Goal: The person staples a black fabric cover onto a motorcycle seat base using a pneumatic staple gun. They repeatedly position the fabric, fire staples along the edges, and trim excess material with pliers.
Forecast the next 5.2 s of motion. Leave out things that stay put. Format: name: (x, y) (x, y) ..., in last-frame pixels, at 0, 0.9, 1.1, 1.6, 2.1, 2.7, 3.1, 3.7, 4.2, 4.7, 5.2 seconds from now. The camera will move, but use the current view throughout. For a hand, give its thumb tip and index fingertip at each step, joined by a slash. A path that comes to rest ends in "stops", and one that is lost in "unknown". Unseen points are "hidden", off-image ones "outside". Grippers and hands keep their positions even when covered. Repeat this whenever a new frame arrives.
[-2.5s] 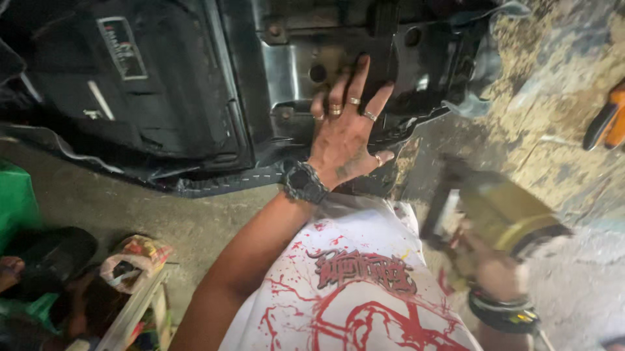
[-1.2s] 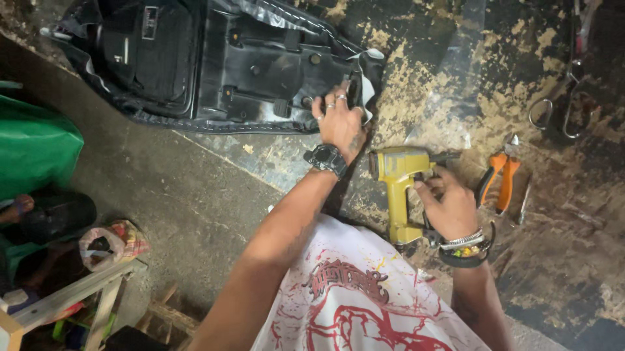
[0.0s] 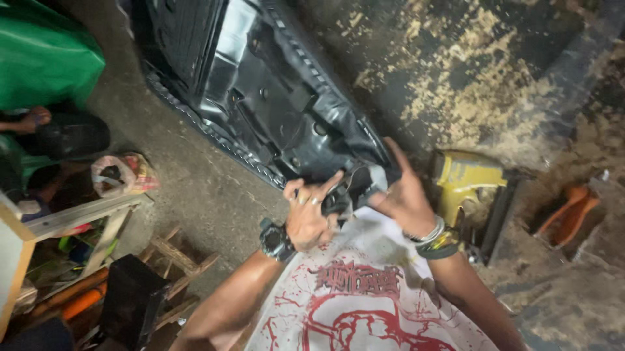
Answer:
black motorcycle seat: (256, 83) (244, 84) (245, 81) (252, 83) (257, 90) (315, 91) (323, 83) (312, 98) (319, 104) (319, 99) (325, 104)
thin metal prying tool: (586, 242) (586, 242) (586, 242) (586, 242) (586, 242) (586, 242) (586, 242) (475, 205) (388, 176) (354, 165) hidden
left hand: (338, 222)/(337, 216) (329, 231)/(338, 225) (330, 232)/(333, 226) (328, 234)/(340, 223) (322, 235)/(337, 223) (310, 223)/(312, 220) (311, 210)/(312, 193) (335, 171)/(314, 141) (289, 114)/(252, 99) (287, 115)/(254, 99) (276, 110)/(262, 95)
right hand: (373, 190)/(387, 145) (364, 149)/(367, 107) (368, 144)/(368, 110) (374, 140)/(369, 116) (335, 81)/(327, 89) (372, 111)/(369, 103) (396, 106)/(399, 105) (585, 231)/(590, 229) (409, 186)/(410, 178) (365, 172)/(369, 174) (367, 169)/(374, 173)

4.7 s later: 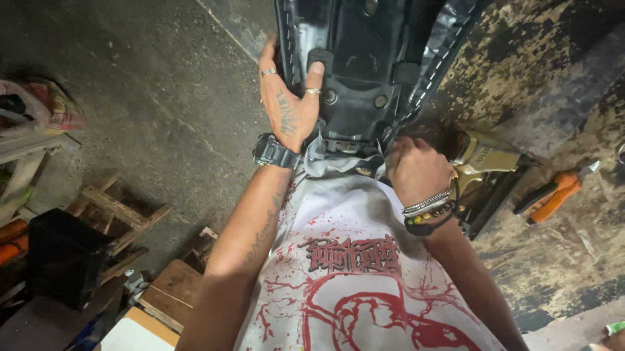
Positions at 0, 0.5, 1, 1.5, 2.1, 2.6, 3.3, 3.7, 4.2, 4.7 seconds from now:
black motorcycle seat: (363, 49) (369, 57) (371, 61) (374, 49) (375, 57) (372, 53) stops
thin metal prying tool: (395, 141) hidden hidden hidden (404, 142) hidden hidden (416, 135) (412, 136) (407, 131)
left hand: (317, 66)/(270, 35) (301, 56)/(281, 31) (303, 56)/(285, 30) (303, 59)/(283, 33) (304, 61)/(284, 35) (302, 51)/(281, 23) (301, 52)/(279, 25) (304, 57)/(281, 30) (304, 59)/(283, 30) (304, 54)/(280, 25)
right hand: (398, 147)/(400, 150) (399, 144)/(403, 148) (398, 140)/(400, 143) (412, 151)/(416, 149) (404, 148)/(409, 146) (398, 139)/(402, 160) (601, 164)/(600, 169) (418, 144)/(419, 131) (413, 142)/(413, 135) (405, 136)/(407, 132)

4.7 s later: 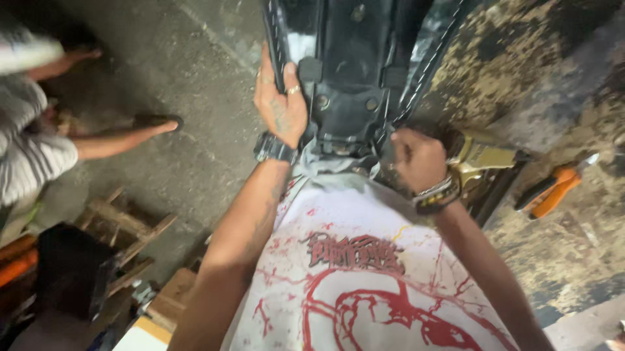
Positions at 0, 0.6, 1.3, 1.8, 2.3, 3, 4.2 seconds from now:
black motorcycle seat: (356, 54) (356, 54) (359, 3) (340, 12) outside outside outside
thin metal prying tool: (394, 130) hidden hidden hidden hidden hidden (359, 64)
left hand: (288, 61)/(263, 34) (289, 54)/(264, 26) (297, 28)/(282, 20) (302, 9)/outside (338, 57)/(317, 33) (368, 110)/(369, 99) (341, 120)/(342, 91)
right hand: (394, 135)/(395, 131) (397, 135)/(396, 134) (402, 104)/(416, 116) (412, 60)/(418, 57) (425, 72)/(431, 56) (389, 66)/(381, 41) (366, 67)/(360, 60)

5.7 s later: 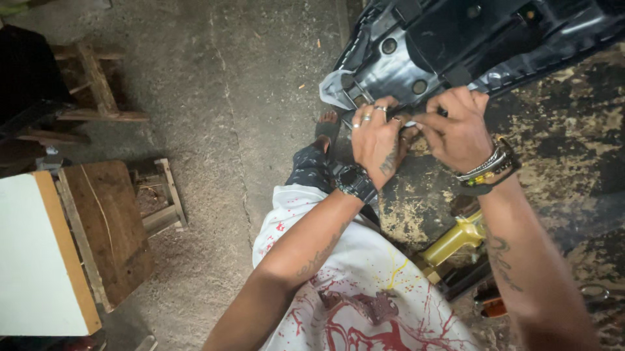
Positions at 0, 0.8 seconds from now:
left hand: (411, 132)/(405, 121) (402, 126)/(393, 126)
right hand: (424, 126)/(420, 121) (415, 136)/(411, 126)

